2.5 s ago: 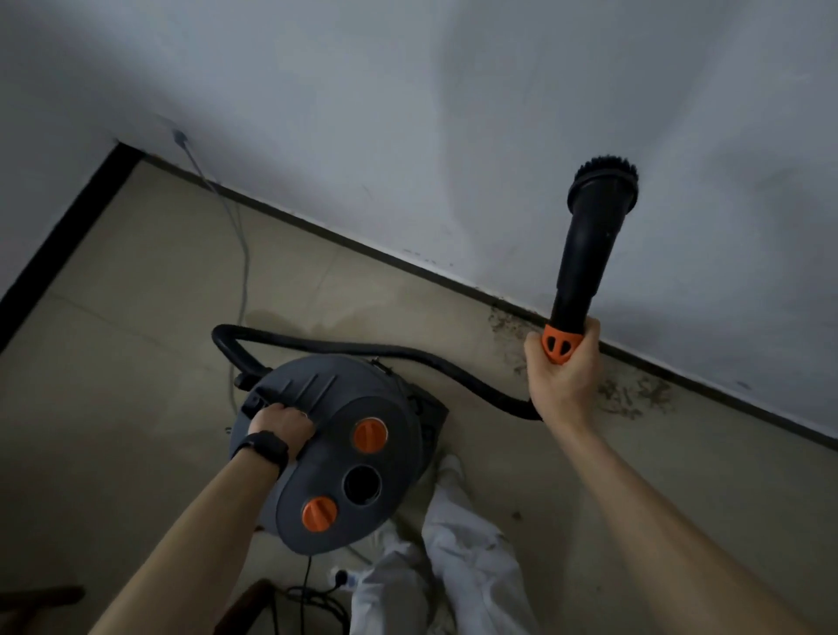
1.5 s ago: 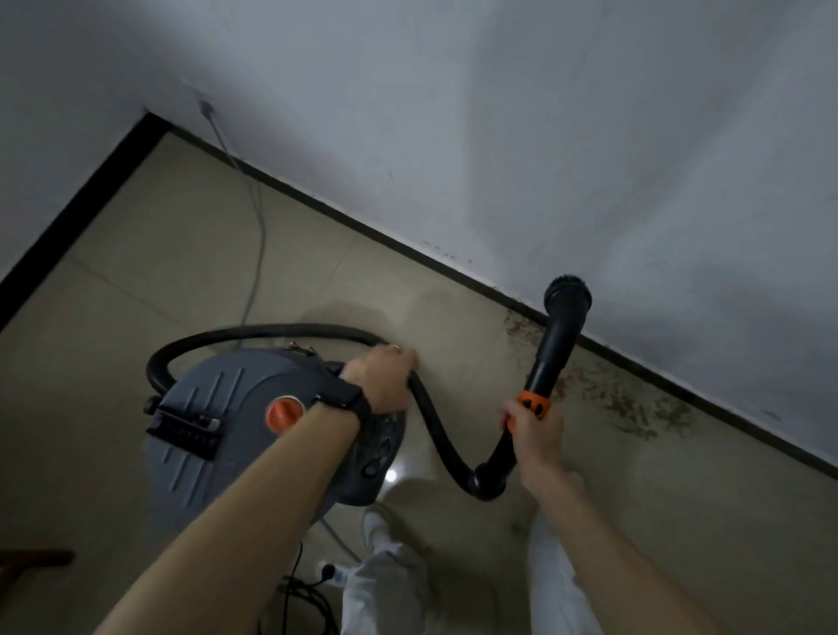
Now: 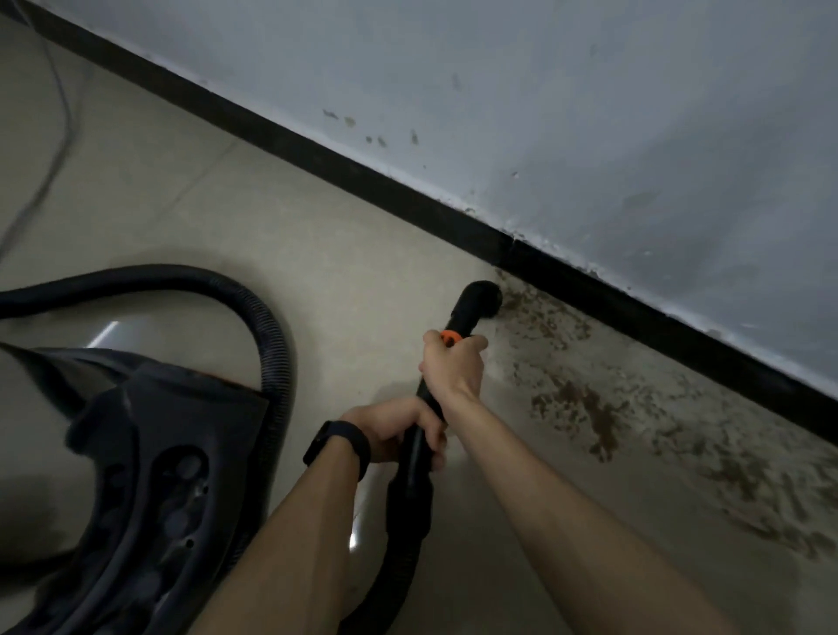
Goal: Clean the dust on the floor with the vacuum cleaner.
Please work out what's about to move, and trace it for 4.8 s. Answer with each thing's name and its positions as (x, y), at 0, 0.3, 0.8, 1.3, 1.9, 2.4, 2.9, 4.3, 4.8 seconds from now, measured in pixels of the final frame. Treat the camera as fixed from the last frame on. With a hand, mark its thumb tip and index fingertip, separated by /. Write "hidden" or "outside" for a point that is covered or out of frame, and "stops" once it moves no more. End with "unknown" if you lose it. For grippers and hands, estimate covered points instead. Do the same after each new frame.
black vacuum hose with orange-trimmed brush wand: (448, 343) (447, 340) (451, 325) (450, 323) (430, 372) (387, 425) (435, 411) (391, 395) (266, 544)
left hand: (434, 450)/(436, 440) (454, 451)/(450, 435) (481, 444)/(475, 431) (472, 436)/(477, 421) (413, 509)/(422, 502) (347, 589)/(356, 580) (408, 575)/(416, 569) (404, 544)/(407, 540) outside
right hand: (433, 336)/(455, 341) (423, 338)/(440, 334) (425, 324)/(439, 318) (432, 329)/(449, 321) (396, 380)/(411, 371) (351, 428)/(369, 420) (401, 414)/(412, 409) (360, 418)/(371, 411) (237, 575)/(246, 566)

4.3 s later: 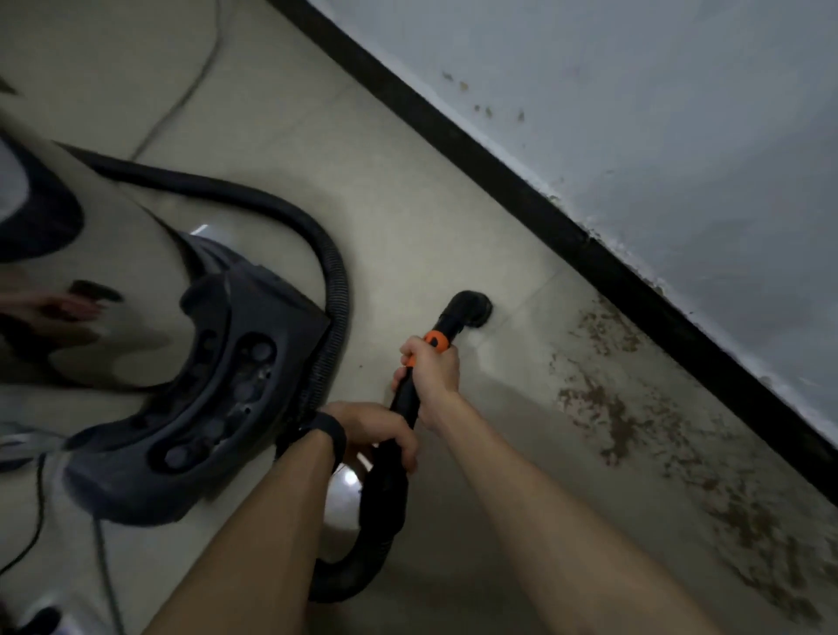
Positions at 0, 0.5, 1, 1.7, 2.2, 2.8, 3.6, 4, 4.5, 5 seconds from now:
black vacuum hose with orange-trimmed brush wand: (433, 344) (306, 428) (308, 479) (254, 553) (265, 510) (487, 504) outside (745, 461) (606, 373) (601, 360)
left hand: (412, 465)/(415, 464) (308, 586)/(308, 579) outside outside outside outside unknown
right hand: (401, 356)/(412, 353) (278, 445)/(286, 441) (277, 482)/(285, 483) (205, 558)/(228, 537) (223, 515)/(234, 510) (434, 501)/(452, 499) unknown

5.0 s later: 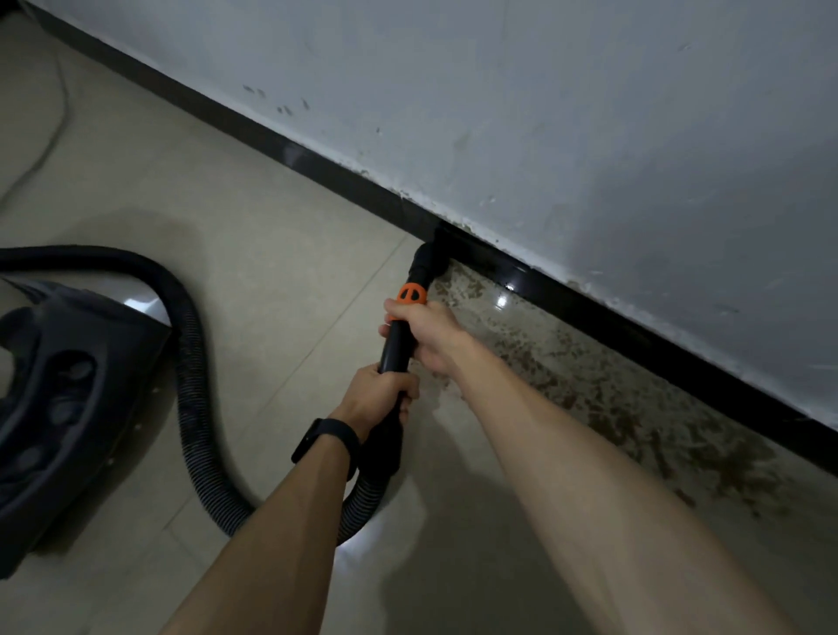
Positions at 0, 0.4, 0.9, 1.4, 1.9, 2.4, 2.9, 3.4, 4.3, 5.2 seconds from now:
black vacuum hose with orange-trimmed brush wand: (411, 297) (414, 299) (367, 372) (352, 459) (381, 465) (394, 393) (402, 345) (411, 310) (378, 368) (351, 436)
left hand: (414, 397)/(408, 391) (410, 399)/(402, 393) (345, 487)/(334, 483) (329, 596)/(320, 595) (358, 604)/(349, 599) (387, 505)/(378, 506) (399, 447)/(392, 450) (414, 408)/(400, 406) (358, 477)/(347, 476) (316, 565)/(300, 545)
right hand: (381, 306)/(387, 311) (387, 304)/(391, 312) (334, 379)/(340, 385) (317, 469)/(326, 470) (348, 473)/(357, 471) (368, 403)/(374, 403) (377, 352)/(384, 357) (381, 309)/(395, 329) (342, 375)/(358, 382) (320, 436)/(362, 436)

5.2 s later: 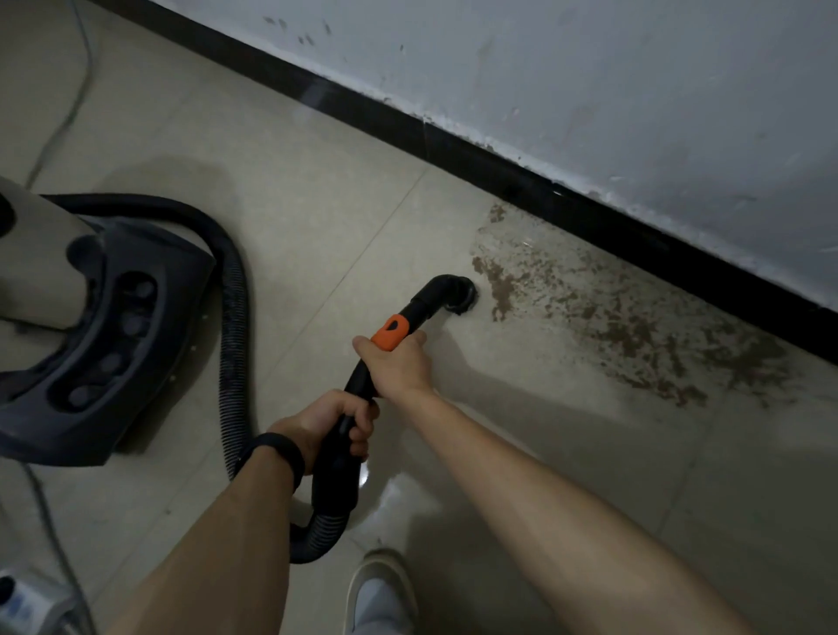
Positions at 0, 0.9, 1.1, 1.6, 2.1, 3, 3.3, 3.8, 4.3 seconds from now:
black vacuum hose with orange-trimmed brush wand: (390, 334) (438, 240) (443, 234) (433, 260) (404, 337) (444, 310) (457, 288) (481, 263) (493, 266)
left hand: (367, 433)/(353, 419) (452, 345)/(443, 346) (454, 339)/(447, 338) (427, 371)/(423, 371) (380, 463)/(363, 448) (431, 436)/(408, 417) (450, 410)/(436, 401) (482, 377)/(472, 369) (489, 382)/(481, 373)
right hand: (362, 336)/(398, 340) (411, 248)/(436, 256) (415, 242)/(438, 252) (405, 267)/(431, 275) (379, 339)/(412, 344) (411, 313)/(436, 320) (422, 288)/(452, 299) (446, 277)/(466, 285) (458, 280)/(473, 290)

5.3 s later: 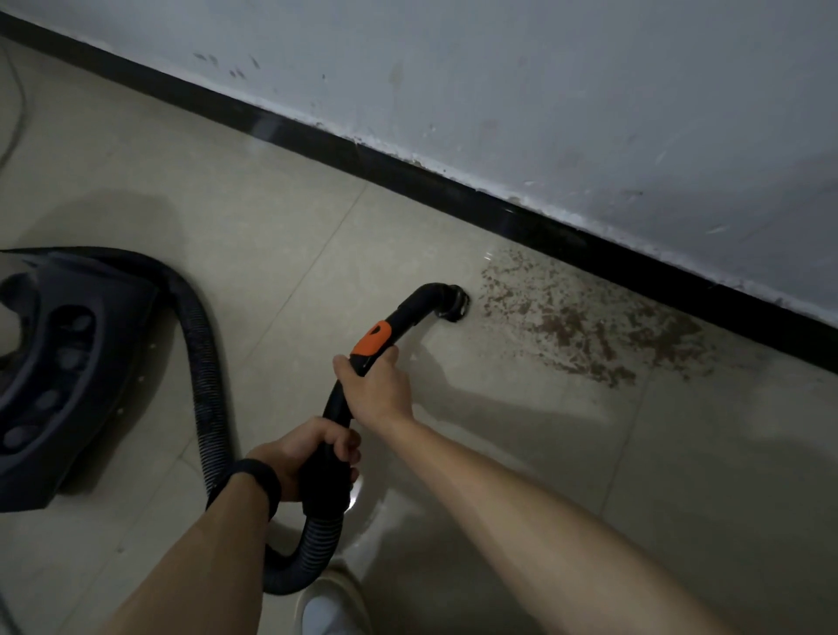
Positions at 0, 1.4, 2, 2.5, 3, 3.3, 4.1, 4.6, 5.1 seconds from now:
black vacuum hose with orange-trimmed brush wand: (371, 342) (408, 323) (439, 288) (456, 283) (414, 317) (399, 339) (389, 363) (426, 323) (454, 298)
left hand: (350, 467)/(331, 441) (395, 445)/(372, 421) (434, 401)/(417, 388) (449, 396)/(433, 384) (390, 434)/(371, 411) (365, 459)/(345, 433) (339, 486)/(324, 453) (391, 438)/(371, 407) (434, 408)/(415, 394)
right hand: (339, 353)/(372, 356) (382, 339)/(403, 340) (415, 303)/(440, 309) (430, 299)/(450, 305) (386, 330)/(415, 336) (370, 349)/(402, 355) (359, 371)/(393, 384) (396, 334)/(425, 345) (427, 310)/(454, 320)

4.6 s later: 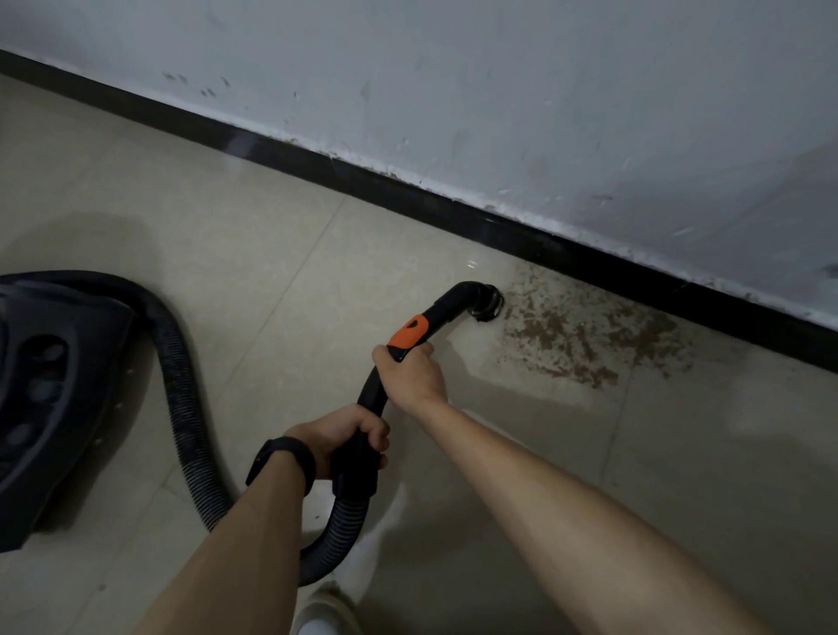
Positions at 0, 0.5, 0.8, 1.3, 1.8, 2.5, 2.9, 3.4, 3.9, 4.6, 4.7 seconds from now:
black vacuum hose with orange-trimmed brush wand: (409, 334) (436, 308) (455, 298) (434, 317) (398, 364) (397, 422) (459, 434) (503, 428) (424, 399) (439, 352) (444, 345)
left hand: (379, 452)/(357, 422) (420, 420)/(401, 406) (438, 408)/(425, 398) (413, 428)/(397, 411) (358, 483)/(342, 455) (321, 552)/(322, 515) (375, 555)/(379, 523) (423, 540)/(422, 517) (365, 532)/(362, 504) (403, 467)/(390, 444) (411, 459)/(396, 439)
right hand: (380, 347)/(410, 355) (410, 320)/(438, 329) (426, 308)/(453, 318) (407, 329)/(438, 338) (370, 372)/(401, 383) (361, 427)/(388, 436) (425, 435)/(446, 444) (468, 426)/(491, 436) (390, 408)/(419, 415) (408, 363)/(433, 371) (413, 356)/(439, 366)

